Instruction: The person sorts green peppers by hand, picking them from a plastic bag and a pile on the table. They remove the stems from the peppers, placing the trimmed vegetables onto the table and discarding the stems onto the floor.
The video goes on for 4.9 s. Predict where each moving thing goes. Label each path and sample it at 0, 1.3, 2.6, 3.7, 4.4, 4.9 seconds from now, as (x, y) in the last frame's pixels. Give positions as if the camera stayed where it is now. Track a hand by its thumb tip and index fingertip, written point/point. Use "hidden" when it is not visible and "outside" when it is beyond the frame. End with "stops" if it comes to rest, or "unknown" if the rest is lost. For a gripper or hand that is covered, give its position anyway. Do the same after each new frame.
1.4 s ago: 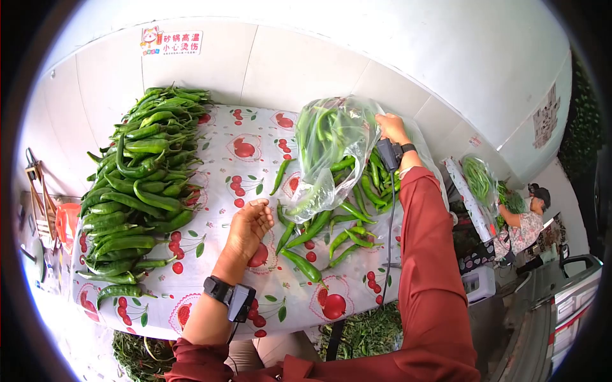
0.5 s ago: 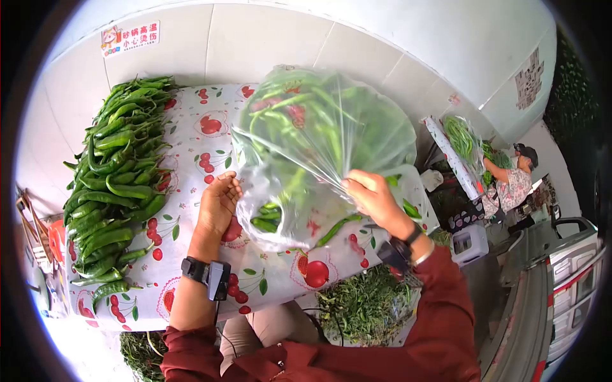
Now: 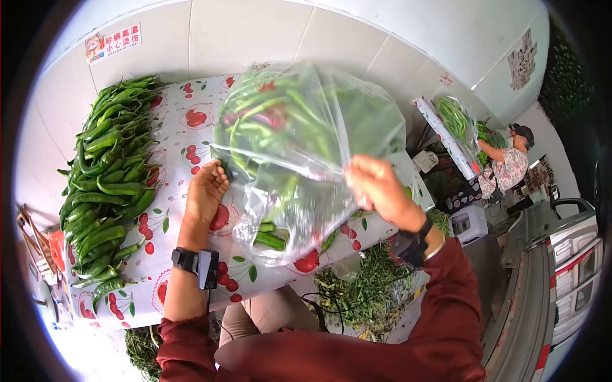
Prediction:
clear plastic bag of green peppers: (306, 153) (317, 139) (311, 116) (292, 120) stops
light green pepper: hidden (251, 157) (251, 157) (251, 157) (249, 159) (210, 158)
left hand: (211, 165)/(218, 163) (249, 175)/(220, 156) (234, 116)/(226, 89) (205, 157)/(217, 156) (218, 166)/(223, 156) (219, 160)/(223, 161)
right hand: (350, 172)/(352, 184) (361, 179)/(364, 146) (306, 170)/(309, 134) (274, 149)/(269, 132) (272, 150)/(271, 148) (269, 138)/(262, 127)

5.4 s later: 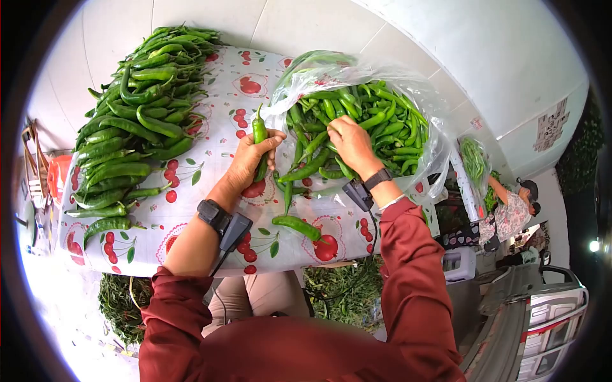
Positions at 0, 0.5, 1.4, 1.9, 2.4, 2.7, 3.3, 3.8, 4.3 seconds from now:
light green pepper: (260, 139) (260, 141) (259, 140) (272, 144) (272, 145) (266, 144) (266, 147) (266, 147) (275, 155)
slender green pepper: hidden hidden (329, 134) (292, 121) (283, 114) (278, 116) (285, 120) (285, 120) (290, 126)
curved green pepper: hidden hidden (360, 143) (303, 135) (290, 136) (306, 143) (294, 150) (297, 142) (298, 142)
left hand: (279, 139)/(283, 138) (276, 139)/(284, 136) (273, 136)/(284, 128) (290, 146)/(295, 126) (290, 149)/(291, 133) (280, 135)/(289, 129) (285, 141)/(285, 139) (283, 144)/(288, 137) (287, 160)/(299, 145)
right hand: (331, 133)/(332, 130) (313, 151)/(309, 146) (358, 107)/(361, 115) (299, 107)/(296, 107) (285, 123)/(289, 109) (307, 127)/(305, 123) (291, 134)/(298, 142) (302, 120)/(306, 131) (295, 118)/(294, 122)

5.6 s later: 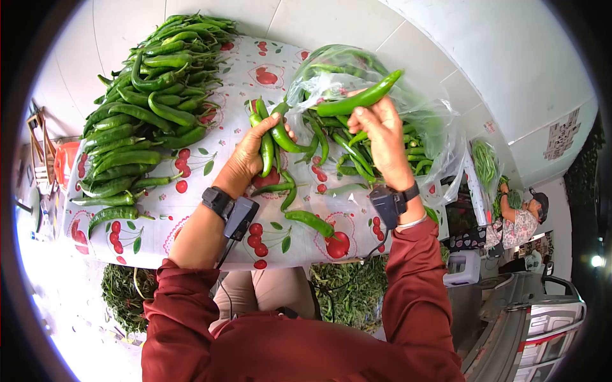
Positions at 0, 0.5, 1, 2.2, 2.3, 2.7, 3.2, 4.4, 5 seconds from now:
light green pepper: (264, 141) (270, 144) (269, 147) (233, 121) (233, 121) hidden hidden hidden hidden
slender green pepper: (263, 115) (267, 115) (271, 115) (247, 83) (251, 76) hidden hidden hidden hidden
long thick green pepper: (361, 99) (281, 143) (283, 154) (256, 142) (254, 140) (210, 147) (216, 147) (199, 150) (199, 150)
pair of small thin green peppers: (284, 188) (284, 188) (284, 188) (284, 188) (284, 188) (284, 188) (284, 188) (282, 187) (283, 175)
left hand: (277, 115)/(282, 120) (273, 113)/(288, 121) (284, 123)/(291, 124) (273, 137)/(270, 108) (270, 148)/(266, 105) (192, 162)/(213, 131) (197, 185)/(222, 132) (284, 196)/(293, 177) (292, 190)/(302, 172)
right hand: (359, 109)/(356, 98) (298, 146)/(283, 130) (305, 163)/(287, 152) (360, 234)/(360, 227) stops

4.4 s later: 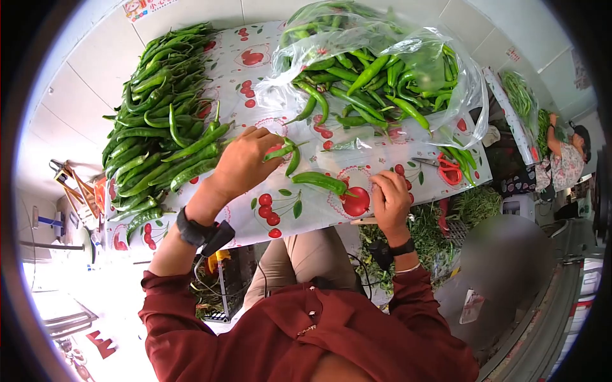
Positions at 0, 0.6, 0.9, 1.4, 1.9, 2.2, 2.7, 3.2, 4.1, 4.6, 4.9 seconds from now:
clear plastic bag of green peppers: (375, 74) (375, 74) (375, 74) (375, 74) (375, 74) (383, 76) (361, 71) (367, 71) (387, 64) (380, 68) (380, 68)
plump green pepper: (320, 181) (320, 181) (320, 181) (320, 167) (246, 111) (211, 87) stops
pair of small thin green peppers: (287, 154) (290, 143) (311, 157) (274, 98) (245, 53) (254, 57) stops
left hand: (278, 162)/(282, 141) (292, 154)/(296, 134) (318, 166)/(332, 148) (321, 178)/(329, 162) (268, 84)/(275, 64) (316, 91)/(326, 72) (263, 29)/(265, 4) (282, 45)/(286, 37) (314, 55)/(346, 34) (322, 55)/(348, 43) (320, 59)/(343, 50)

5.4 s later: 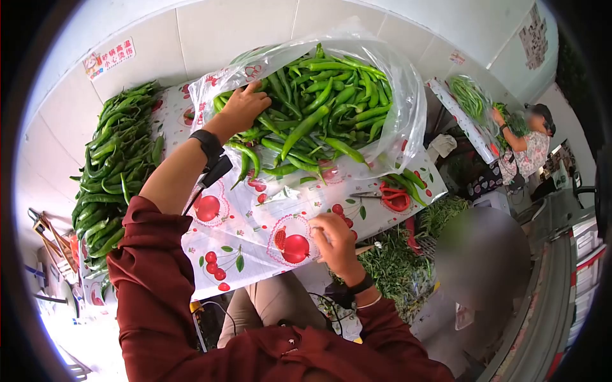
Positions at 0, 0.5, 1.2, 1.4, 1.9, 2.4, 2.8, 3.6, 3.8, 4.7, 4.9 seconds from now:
handful of green peppers: (251, 107) (255, 112) (236, 160) (230, 163) (199, 173) (140, 212) (175, 118) stops
few long green peppers: (306, 129) (289, 140) (303, 141) (317, 110) (289, 99) (211, 126) (197, 95) (204, 85) stops
handful of small green peppers: hidden hidden hidden hidden hidden hidden hidden hidden (259, 136) (284, 133) (292, 131)
left hand: (249, 112)/(267, 103) (238, 127)/(246, 103) (228, 159)/(241, 150) (218, 160)/(232, 152) (181, 183)/(196, 166) (124, 224)/(142, 201) (150, 120)/(151, 105) (215, 137)/(220, 128) (209, 138)/(213, 135) (212, 146)/(220, 137) (225, 151)/(231, 142)
right hand: (321, 226)/(318, 218) (303, 168)/(291, 143) (308, 158)/(302, 142) (309, 135)/(308, 121) (249, 121)/(245, 109) (178, 122)/(178, 126) (186, 106)/(182, 107) (278, 132)/(273, 132) (256, 143)/(260, 125) (287, 145)/(293, 132) (294, 140)/(300, 125)

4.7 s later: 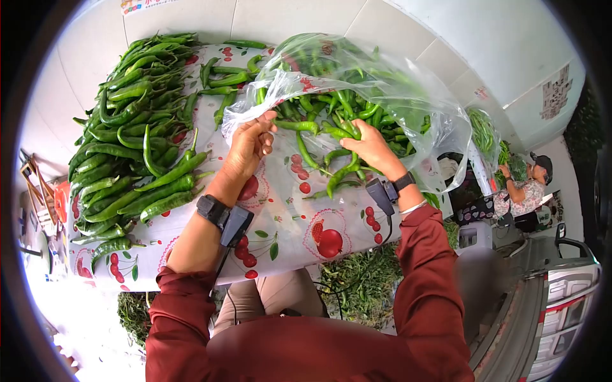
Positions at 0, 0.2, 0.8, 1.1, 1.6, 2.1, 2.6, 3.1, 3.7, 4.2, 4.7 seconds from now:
clear plastic bag of green peppers: (354, 105) (352, 105) (342, 101) (343, 101) (336, 96) (347, 105) (350, 101) (374, 104) (363, 103) (354, 103) (349, 101)
handful of small green peppers: (342, 130) (351, 130) (324, 130) (292, 134) (308, 135) (214, 96) stops
bunch of glossy green peppers: hidden hidden hidden hidden hidden hidden hidden (266, 105) (276, 113) (300, 150) (303, 157)
left hand: (267, 122)/(275, 115) (282, 131)/(288, 123) (270, 129)/(274, 119) (254, 118)/(250, 104) (236, 109)/(246, 105) (232, 111)/(247, 111) (221, 109)/(239, 111) (225, 110)/(239, 112) stops
right hand: (342, 142)/(347, 131) (350, 139)/(356, 125) (322, 142)/(324, 126) (299, 148)/(302, 130) (320, 148)/(318, 126) (257, 43)/(264, 33) (262, 120)/(277, 86) (269, 119)/(267, 90) (291, 130)/(275, 106) (339, 155)/(317, 138) (324, 151)/(325, 140)

